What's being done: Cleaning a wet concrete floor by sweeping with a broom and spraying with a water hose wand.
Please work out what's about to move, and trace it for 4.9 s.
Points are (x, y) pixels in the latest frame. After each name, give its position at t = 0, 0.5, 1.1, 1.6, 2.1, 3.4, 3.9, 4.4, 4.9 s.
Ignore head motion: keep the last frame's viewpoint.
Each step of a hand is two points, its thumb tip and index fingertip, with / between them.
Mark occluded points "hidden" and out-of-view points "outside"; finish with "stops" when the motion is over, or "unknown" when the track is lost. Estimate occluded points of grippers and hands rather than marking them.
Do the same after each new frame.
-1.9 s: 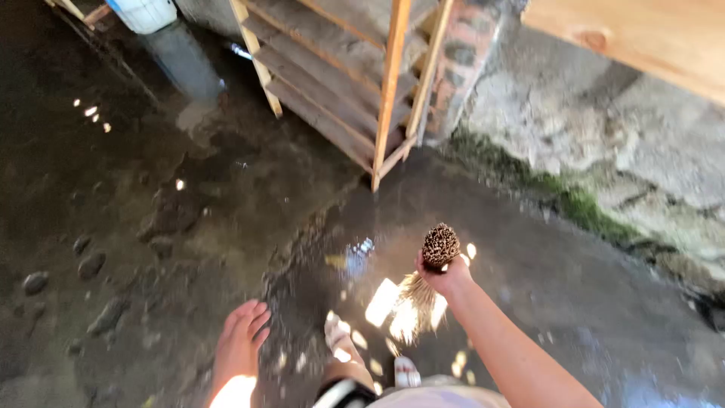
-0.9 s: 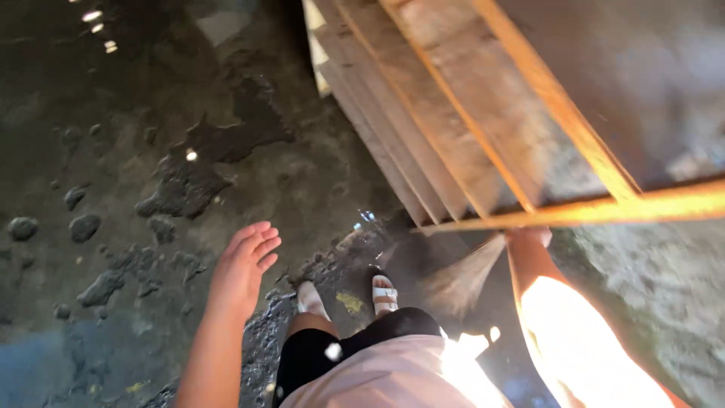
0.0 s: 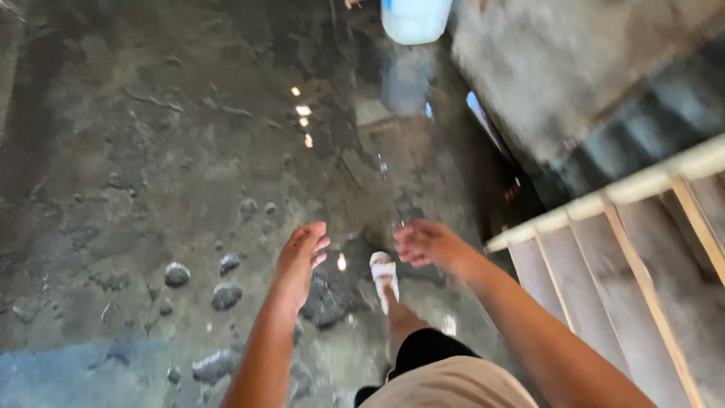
left hand: (315, 231)/(321, 227) (225, 134)/(236, 137) outside outside outside outside outside outside outside
right hand: (406, 237)/(398, 233) (337, 75)/(334, 81) outside outside outside outside outside outside outside

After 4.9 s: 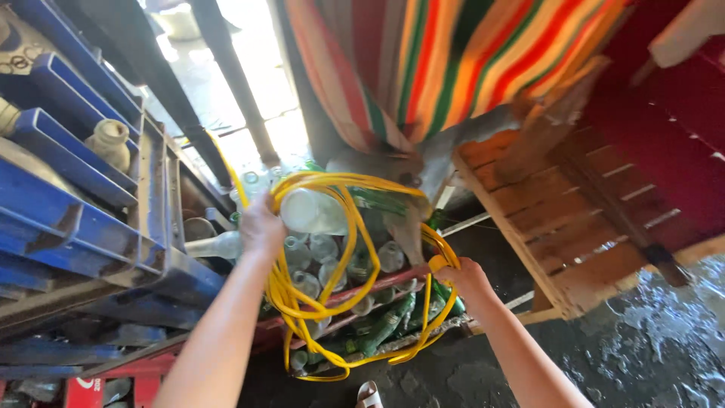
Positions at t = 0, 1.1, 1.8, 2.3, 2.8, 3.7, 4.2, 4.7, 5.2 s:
yellow hose with black spray wand: (357, 272) outside outside outside outside outside outside outside outside
left hand: (279, 203)/(273, 197) outside outside outside outside outside outside outside outside
right hand: (439, 274)/(437, 269) outside outside outside outside outside outside outside outside

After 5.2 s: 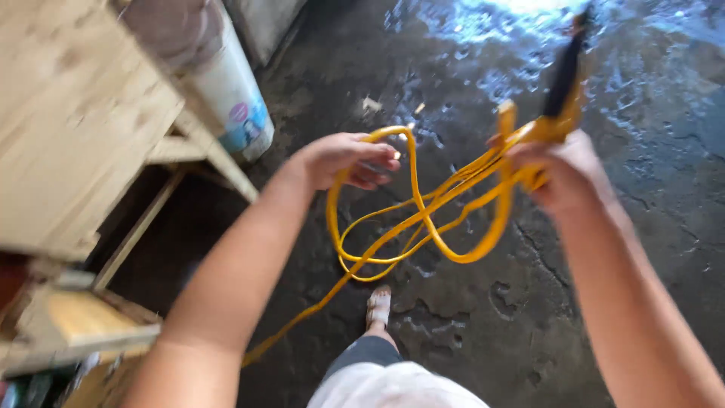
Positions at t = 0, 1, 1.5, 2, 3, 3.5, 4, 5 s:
yellow hose with black spray wand: (504, 164) (558, 58) outside outside outside outside outside outside
left hand: (387, 153)/(390, 162) outside outside outside outside outside outside outside
right hand: (514, 154)/(516, 136) (550, 78)/(547, 70) outside outside outside outside outside outside

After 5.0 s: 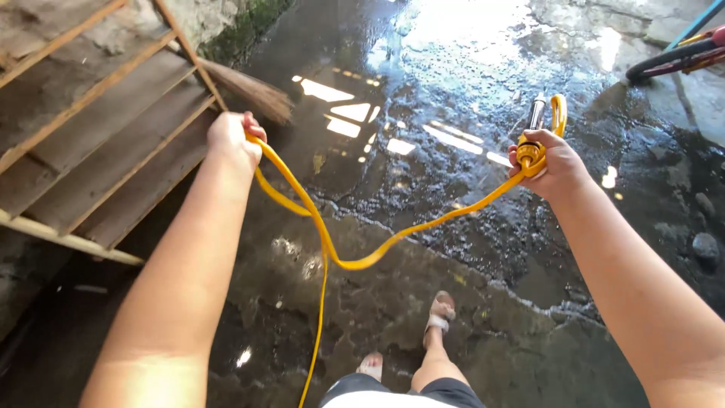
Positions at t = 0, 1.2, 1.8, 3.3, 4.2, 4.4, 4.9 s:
stick broom with black band: (238, 85) (238, 85) (238, 85) (238, 85) (215, 100) (215, 104) (232, 79)
yellow hose with black spray wand: (528, 159) (454, 7) outside (338, 21) (271, 13) (285, 20) (296, 12)
left hand: (245, 116)/(243, 111) outside/(458, 7) outside (246, 34)/(234, 43) (177, 61)/(174, 63) (175, 64)/(171, 66) (198, 45)/(194, 54)
right hand: (527, 133)/(525, 139) outside (464, 38)/(463, 47) (332, 15)/(333, 26) (264, 11)/(272, 21) (280, 17)/(287, 28) (292, 7)/(298, 19)

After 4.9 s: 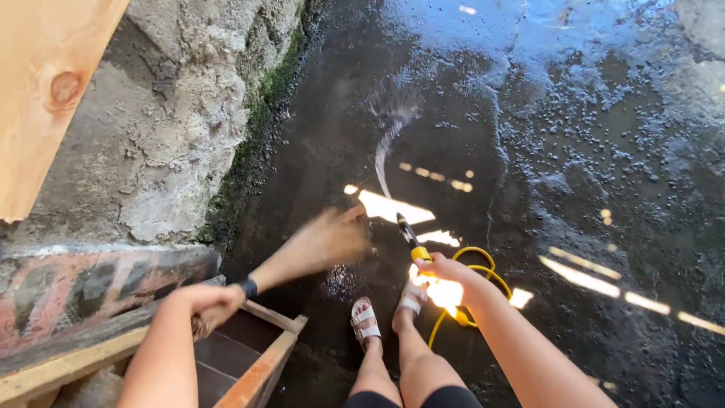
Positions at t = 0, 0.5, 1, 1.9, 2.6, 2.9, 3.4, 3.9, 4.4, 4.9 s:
stick broom with black band: (278, 270) (291, 205) (375, 118) (397, 113) (459, 200) (515, 209) (438, 177) (433, 204) (375, 121) (396, 148)
yellow hose with black spray wand: (421, 257) (454, 214) (452, 168) (494, 198) (533, 315) (533, 338) (517, 347) (469, 335) (441, 319) (440, 313)
left hand: (237, 307)/(229, 310) (320, 217)/(325, 222) (374, 136)/(371, 139) (406, 116)/(407, 126) (484, 218)/(482, 222) (503, 237)/(500, 219) (442, 204)/(434, 184) (398, 205)/(413, 188) (367, 154)/(367, 132) (382, 169)/(382, 144)
right hand: (418, 260)/(422, 261) (452, 218)/(450, 223) (450, 172)/(450, 176) (490, 196)/(492, 201) (531, 318)/(528, 318) (532, 341)/(529, 341) (513, 353)/(511, 350) (462, 338)/(466, 336) (434, 322)/(438, 319) (430, 313)/(438, 310)

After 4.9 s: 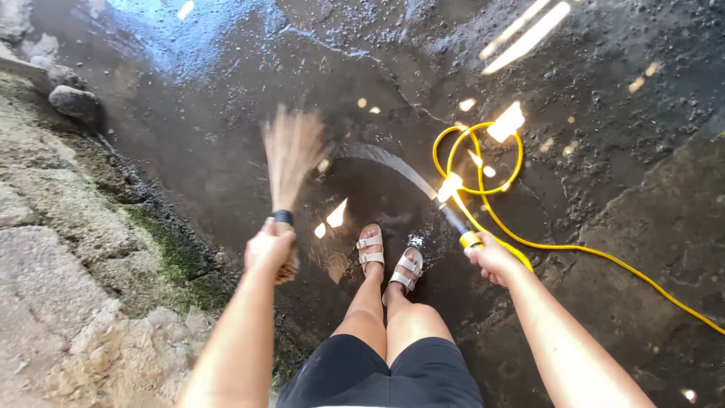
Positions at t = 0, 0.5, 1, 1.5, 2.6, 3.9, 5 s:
stick broom with black band: (285, 193) (261, 223) (329, 205) (208, 177) (186, 106) (194, 161) (105, 92)
yellow hose with black spray wand: (471, 241) (457, 235) (452, 237) (416, 214) (369, 170) (350, 136) (256, 89)
left hand: (293, 236)/(270, 216) (282, 251)/(261, 246) (314, 272)/(306, 244) (231, 214)/(211, 203) (191, 156)/(174, 142) (229, 147)/(221, 157) (127, 80)/(139, 96)
right hand: (465, 254)/(468, 239) (451, 248)/(454, 235) (454, 250)/(452, 236) (412, 225)/(416, 216) (365, 179)/(371, 172) (350, 140)/(354, 135) (256, 91)/(254, 88)

